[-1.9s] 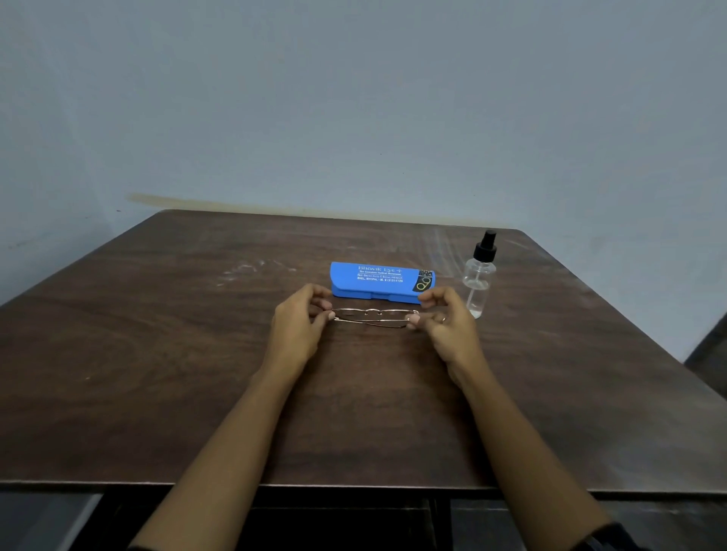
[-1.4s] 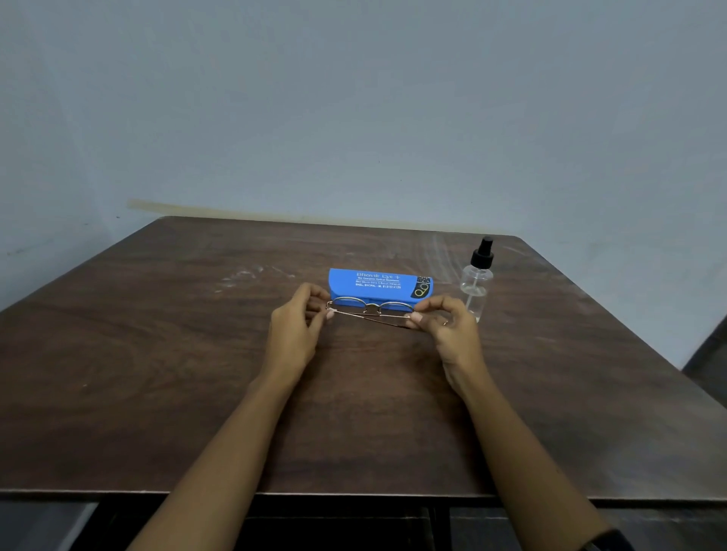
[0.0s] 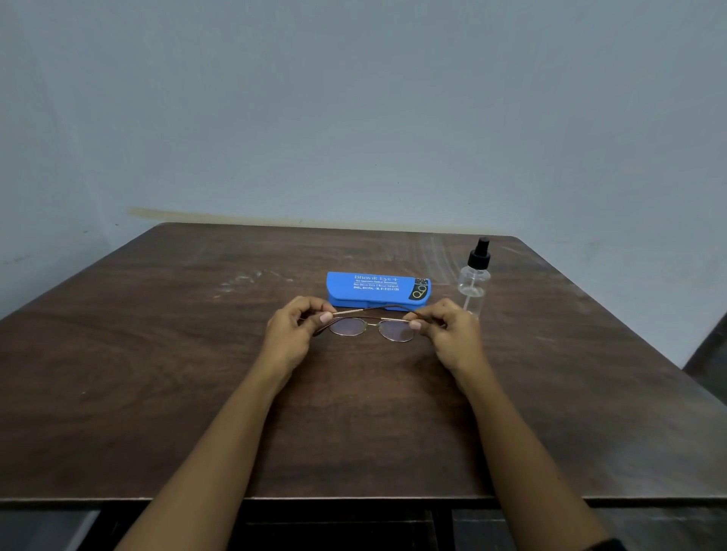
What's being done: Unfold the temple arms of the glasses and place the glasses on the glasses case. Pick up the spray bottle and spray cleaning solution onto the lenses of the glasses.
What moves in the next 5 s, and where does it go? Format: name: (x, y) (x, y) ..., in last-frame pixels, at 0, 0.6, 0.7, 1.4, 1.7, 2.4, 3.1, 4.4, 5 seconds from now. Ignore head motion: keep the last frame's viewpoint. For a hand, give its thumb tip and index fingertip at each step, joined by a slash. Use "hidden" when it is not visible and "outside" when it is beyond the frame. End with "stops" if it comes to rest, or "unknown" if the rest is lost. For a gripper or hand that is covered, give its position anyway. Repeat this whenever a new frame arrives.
metal-framed eyeglasses: (373, 325) (370, 324) (370, 324) (371, 323) (371, 324) (373, 320) (377, 302) (364, 287) (350, 287)
clear spray bottle with black nozzle: (474, 282) (474, 282) (474, 282) (474, 282) (474, 282) (474, 282) (474, 282) (449, 314) (374, 325)
left hand: (328, 314)/(334, 311) (324, 306)/(331, 303) (324, 305)/(331, 303) (318, 308)/(327, 305) (322, 307)/(326, 305) (328, 308)/(328, 302) (330, 292)/(331, 295) (316, 284)/(317, 287) (321, 285)/(321, 288)
right hand: (411, 322)/(407, 313) (411, 319)/(404, 313) (412, 319)/(405, 312) (411, 317)/(404, 314) (411, 318)/(407, 314) (422, 311)/(422, 308) (430, 303)/(430, 287) (429, 294)/(458, 245) (354, 312)/(344, 264)

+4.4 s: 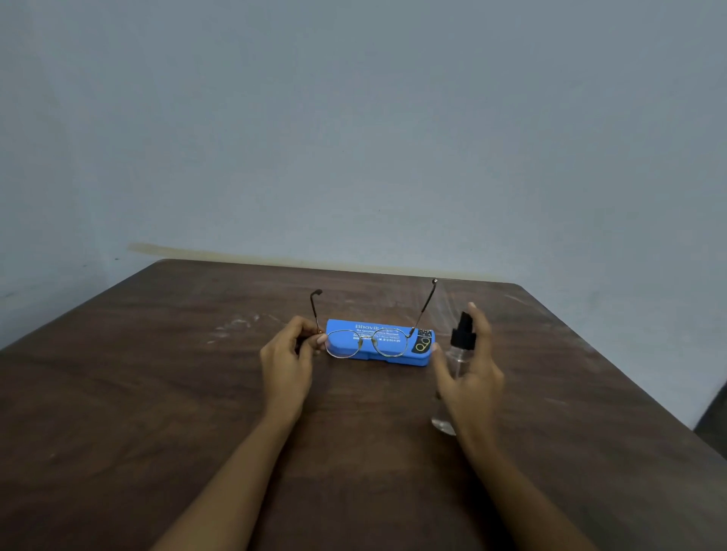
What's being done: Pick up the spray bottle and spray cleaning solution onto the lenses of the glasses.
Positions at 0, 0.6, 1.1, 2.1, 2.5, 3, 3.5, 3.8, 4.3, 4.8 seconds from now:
metal-framed eyeglasses: (367, 340) (352, 340) (361, 338) (360, 335) (358, 335) (359, 335) (359, 333) (356, 326) (343, 311) (344, 312)
clear spray bottle with black nozzle: (456, 373) (376, 383) (389, 387) (413, 382) (415, 384) (417, 380) (421, 377) (417, 373) (382, 382) (366, 374)
left hand: (316, 335)/(318, 339) (321, 336)/(321, 340) (318, 334)/(318, 339) (309, 333)/(311, 336) (306, 333)/(310, 336) (306, 334)/(310, 336) (308, 330)/(310, 331) (308, 323)/(309, 324) (303, 337)/(305, 332) (303, 341)/(307, 335)
right hand: (435, 352)/(466, 302) (356, 369)/(347, 318) (366, 371)/(357, 326) (389, 363)/(392, 313) (393, 366)/(395, 323) (397, 364)/(398, 315) (400, 359)/(407, 307) (399, 352)/(404, 301) (360, 371)/(356, 314) (343, 362)/(337, 315)

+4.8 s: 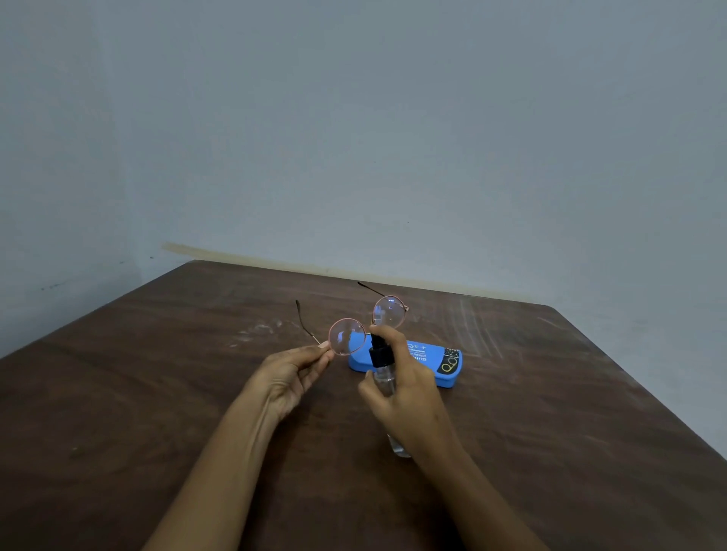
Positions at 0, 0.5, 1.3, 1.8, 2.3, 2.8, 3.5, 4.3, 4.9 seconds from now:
metal-framed eyeglasses: (369, 325) (373, 330) (376, 330) (379, 335) (377, 336) (378, 338) (378, 339) (389, 350) (400, 371)
clear spray bottle with black nozzle: (389, 392) (398, 390) (395, 399) (436, 382) (435, 385) (433, 388) (437, 385) (500, 359) (517, 371)
left hand: (325, 352)/(330, 347) (328, 353)/(335, 349) (331, 354)/(338, 351) (332, 357)/(340, 353) (331, 358)/(339, 355) (332, 361)/(339, 356) (332, 361)/(340, 356) (342, 361)/(348, 356) (354, 365)/(360, 360)
right hand: (366, 378)/(363, 328) (376, 377)/(372, 321) (370, 388)/(365, 333) (418, 366)/(420, 311) (415, 369)/(419, 307) (414, 372)/(412, 322) (416, 369)/(422, 316) (485, 356)/(512, 318) (505, 372)/(536, 334)

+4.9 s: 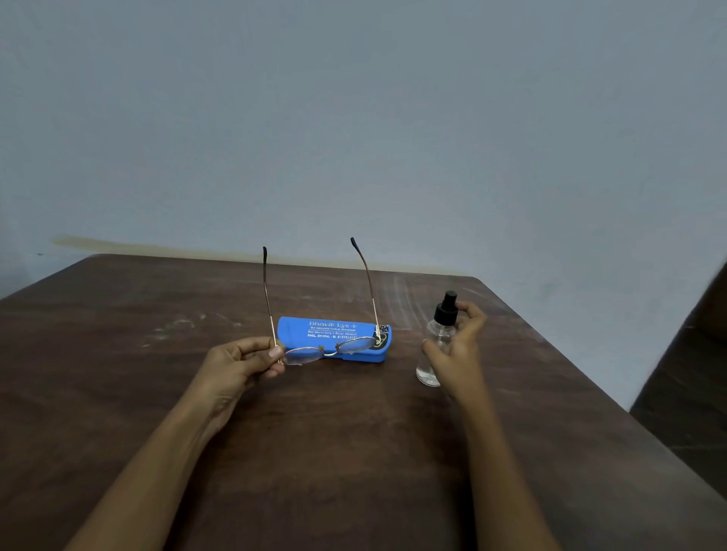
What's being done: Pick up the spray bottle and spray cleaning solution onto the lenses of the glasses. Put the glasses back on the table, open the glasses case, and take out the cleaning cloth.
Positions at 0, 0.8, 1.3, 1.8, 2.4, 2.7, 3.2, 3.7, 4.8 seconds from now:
metal-framed eyeglasses: (329, 352) (329, 356) (322, 363) stops
blue glasses case: (334, 340) (334, 340) (334, 340) (334, 340) (334, 340) (334, 340) (334, 340) (334, 340) (323, 325)
left hand: (280, 351)/(286, 346) (278, 352)/(285, 345) (271, 362)/(273, 355) (276, 370)/(276, 358) (274, 382)/(278, 363) (270, 381)/(277, 365) (263, 369)/(275, 358) (261, 346)/(261, 326) (295, 332)/(278, 300)
right hand: (429, 341)/(453, 304) (375, 339)/(372, 329) (367, 351)/(363, 344) (378, 358)/(365, 358) (372, 381)/(378, 368) (373, 383)/(382, 366) (376, 373)/(379, 363) (400, 361)/(386, 329) (335, 336)/(339, 315)

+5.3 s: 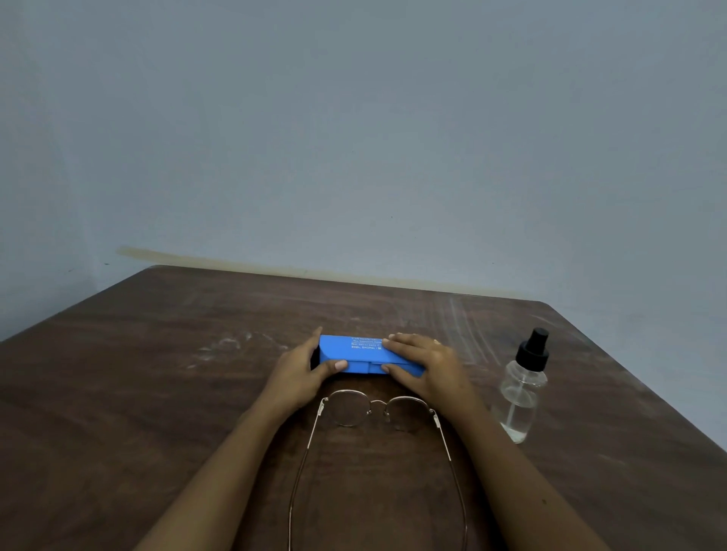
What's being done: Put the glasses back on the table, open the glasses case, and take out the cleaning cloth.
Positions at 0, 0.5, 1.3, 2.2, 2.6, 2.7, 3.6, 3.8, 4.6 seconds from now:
left hand: (345, 356)/(323, 318) (344, 355)/(322, 319) (345, 358)/(331, 324) (340, 376)/(325, 323) stops
right hand: (385, 367)/(383, 342) (388, 363)/(386, 344) (387, 359)/(385, 344) (440, 331)/(431, 330) (436, 332)/(435, 315) (433, 335)/(432, 313) (429, 353)/(423, 351) (425, 352)/(423, 345) (420, 353)/(418, 355)

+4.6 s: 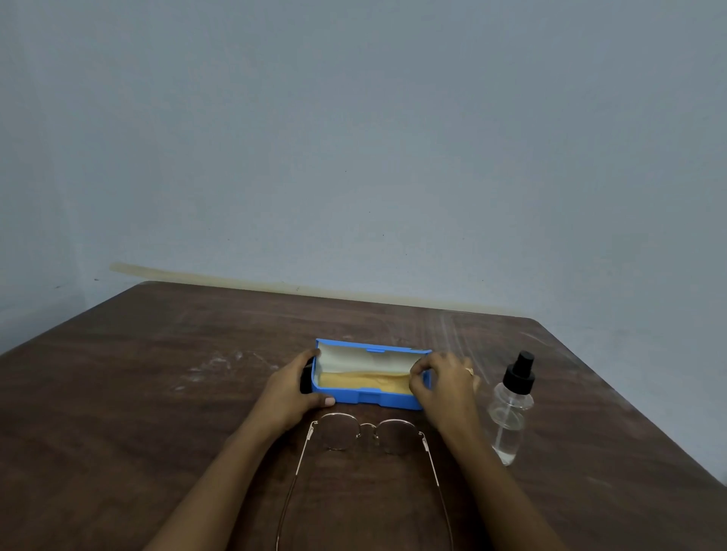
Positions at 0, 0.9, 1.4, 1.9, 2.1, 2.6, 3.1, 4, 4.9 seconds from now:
yellow cleaning cloth: (376, 383) (388, 362) (375, 358) (361, 357) (355, 359) (360, 360) (369, 362) (374, 379) (432, 389)
left hand: (332, 401)/(318, 344) (349, 349)/(351, 327) (368, 351)/(372, 341) (341, 333)/(340, 340) (332, 335)/(338, 340) (344, 337)/(351, 337) (345, 337)/(354, 333) (354, 359)/(353, 344) (299, 404)/(317, 397)
right hand: (410, 373)/(408, 375) (414, 338)/(410, 333) (415, 331)/(406, 318) (385, 335)/(380, 321) (367, 351)/(357, 341) (358, 353)/(372, 334) (370, 357)/(381, 329) (354, 385)/(369, 361) (438, 375)/(426, 374)

